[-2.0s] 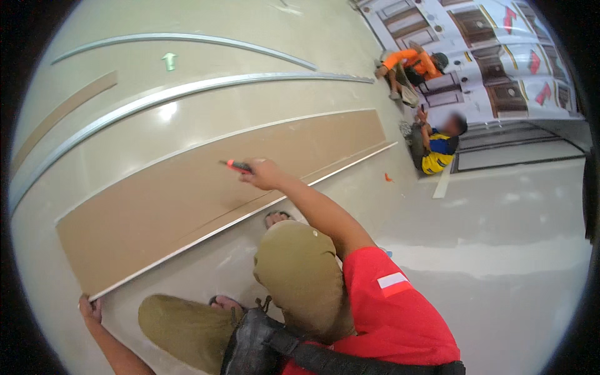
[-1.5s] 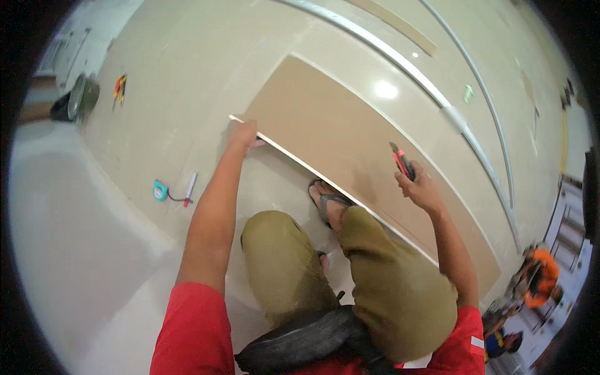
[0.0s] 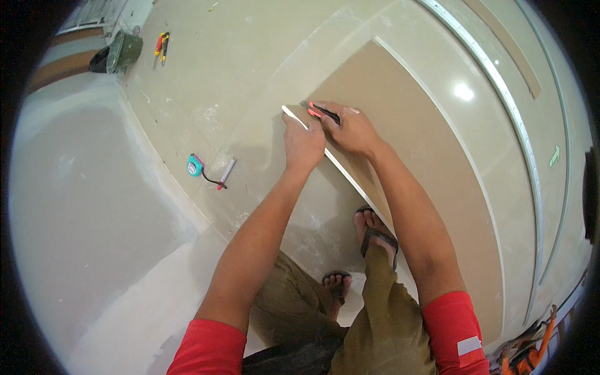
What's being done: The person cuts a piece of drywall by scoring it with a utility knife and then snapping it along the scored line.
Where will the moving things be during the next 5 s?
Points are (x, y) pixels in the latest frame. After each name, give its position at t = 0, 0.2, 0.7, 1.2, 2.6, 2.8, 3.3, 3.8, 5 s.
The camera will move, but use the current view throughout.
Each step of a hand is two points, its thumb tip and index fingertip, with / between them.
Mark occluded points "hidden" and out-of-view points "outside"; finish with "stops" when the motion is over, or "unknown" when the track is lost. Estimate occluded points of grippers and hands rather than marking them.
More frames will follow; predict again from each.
orange and black utility knife: (323, 112) (325, 113) (324, 112) (332, 122) (370, 164) (376, 173) (385, 185) (393, 198) (409, 215)
long narrow drywall strip: (373, 192) (373, 194) (374, 198) (376, 205) (391, 223) (392, 225) (392, 229) (395, 233) (395, 234)
right hand: (326, 118)/(319, 105) (328, 118)/(320, 106) (328, 116)/(318, 103) (336, 126)/(325, 113) (375, 170)/(364, 155) (380, 178)/(369, 163) (389, 191)/(379, 176) (397, 205)/(389, 189) (412, 225)/(407, 210)

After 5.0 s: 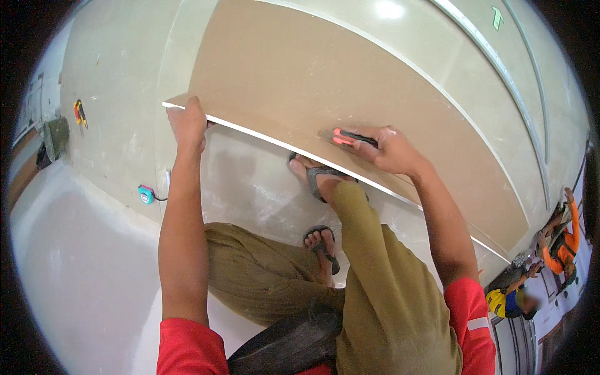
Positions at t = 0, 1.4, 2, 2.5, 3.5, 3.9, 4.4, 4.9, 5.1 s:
orange and black utility knife: (352, 138) (313, 123) (345, 138) (387, 159) (426, 214) (426, 192) (451, 234) (455, 233) (462, 229)
long narrow drywall strip: (352, 166) (351, 166) (353, 165) (350, 165) (365, 185) (356, 189) (389, 180) (405, 161) (414, 161)
left hand: (196, 98)/(196, 97) (198, 99)/(191, 98) (198, 96)/(191, 96) (196, 97)/(196, 96) (188, 118)/(193, 113) (158, 134)/(176, 120) (182, 63)/(203, 73) (243, 45)/(244, 46) (268, 73)/(241, 35)
right hand: (359, 147)/(347, 133) (321, 130)/(306, 118) (354, 145)/(339, 133) (391, 169)/(390, 155) (407, 221)/(427, 207) (427, 197)/(424, 201) (442, 229)/(449, 226) (451, 225)/(458, 221) (456, 221)/(464, 218)

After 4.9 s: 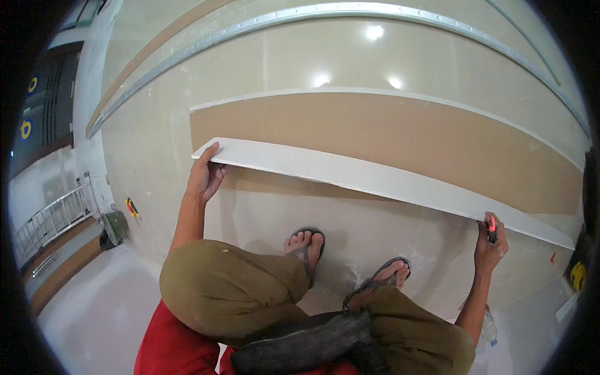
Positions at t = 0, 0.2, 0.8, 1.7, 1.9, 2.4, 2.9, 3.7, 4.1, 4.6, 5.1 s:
orange and black utility knife: (491, 230) (497, 221) (495, 201) (502, 188) (501, 190) (502, 189) (496, 189) (467, 243) (482, 247) stops
long narrow drywall strip: (380, 180) (382, 176) (409, 168) (419, 161) (418, 161) (420, 162) (428, 166) (430, 198) (438, 196) stops
left hand: (215, 144)/(221, 142) (232, 159)/(202, 140) (318, 154)/(321, 143) (318, 137)/(316, 132) (316, 135)/(317, 130) (298, 135)/(297, 130) (302, 133)/(301, 120) (278, 183)/(279, 171) (275, 180)/(278, 172) stops
right hand: (484, 223)/(489, 215) (487, 216)/(494, 207) (485, 204)/(494, 194) (490, 193)/(498, 186) (491, 191)/(498, 191) (491, 189)/(499, 189) (485, 193)/(493, 186) (476, 239)/(468, 234) (488, 247)/(486, 240) (477, 245)/(486, 236) (476, 248)/(486, 240)

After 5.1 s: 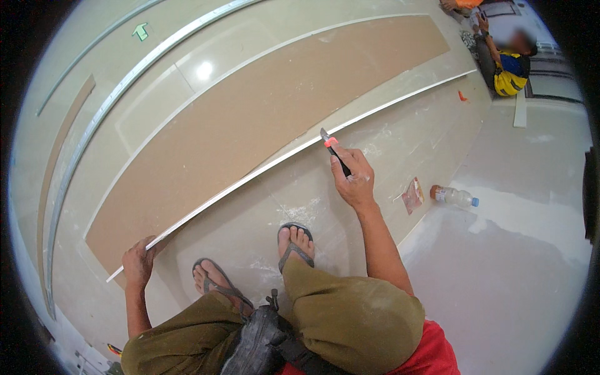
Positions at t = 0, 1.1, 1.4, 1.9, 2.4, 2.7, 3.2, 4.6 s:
orange and black utility knife: (336, 155) (384, 131) (363, 148) (305, 185) (303, 176) (269, 203) (297, 184) (274, 203)
long narrow drywall strip: (286, 156) (302, 144) (282, 158) (260, 173) (252, 178) (248, 180) (247, 181) (260, 171)
right hand: (337, 158)/(337, 143) (378, 134)/(379, 121) (367, 140)/(360, 139) (305, 173)/(297, 176) (297, 184)/(301, 164) (269, 210)/(266, 185) (276, 203)/(278, 183) (283, 199)/(284, 177)

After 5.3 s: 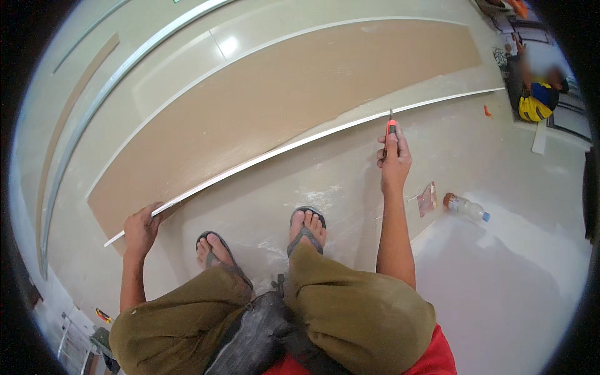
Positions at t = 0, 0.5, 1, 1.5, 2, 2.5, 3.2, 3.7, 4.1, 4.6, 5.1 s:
orange and black utility knife: (391, 135) (324, 168) (392, 134) (419, 128) (334, 163) (294, 126) (193, 174) (181, 186) (225, 166) (201, 178) (214, 172)
long narrow drywall strip: (300, 142) (301, 141) (303, 138) (304, 142) (280, 148) (304, 114) (302, 115) stops
left hand: (159, 215)/(159, 204) (156, 215)/(156, 205) (156, 216)/(156, 206) (159, 215)/(159, 205) (164, 211)/(163, 199) (202, 161)/(195, 156) (141, 196)/(143, 182) (138, 196)/(142, 184) stops
right hand: (388, 134)/(387, 126) (335, 164)/(334, 149) (391, 133)/(392, 124) (416, 127)/(414, 120) (328, 174)/(326, 153) (289, 140)/(299, 121) (194, 184)/(195, 167) (179, 192)/(181, 179) (225, 170)/(226, 157) (197, 182)/(198, 167) (214, 174)/(214, 159)

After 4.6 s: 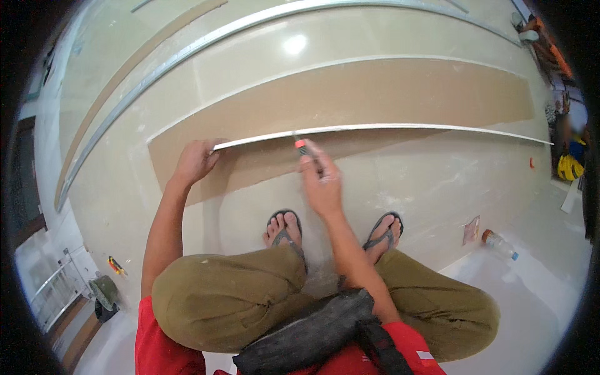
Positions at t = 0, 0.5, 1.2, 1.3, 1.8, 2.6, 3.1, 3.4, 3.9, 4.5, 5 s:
orange and black utility knife: (307, 155) (322, 153) (362, 147) (314, 152) (307, 155) (312, 158) (316, 152) (405, 155) (408, 144) (397, 147) (391, 145)
right hand: (304, 157)/(304, 144) (323, 155)/(323, 141) (360, 152)/(360, 140) (319, 153)/(321, 139) (309, 157)/(310, 140) (319, 159)/(321, 144) (319, 153)/(319, 142) (404, 151)/(404, 141) (397, 145)/(401, 131) (393, 148)/(399, 136) (388, 147)/(392, 134)

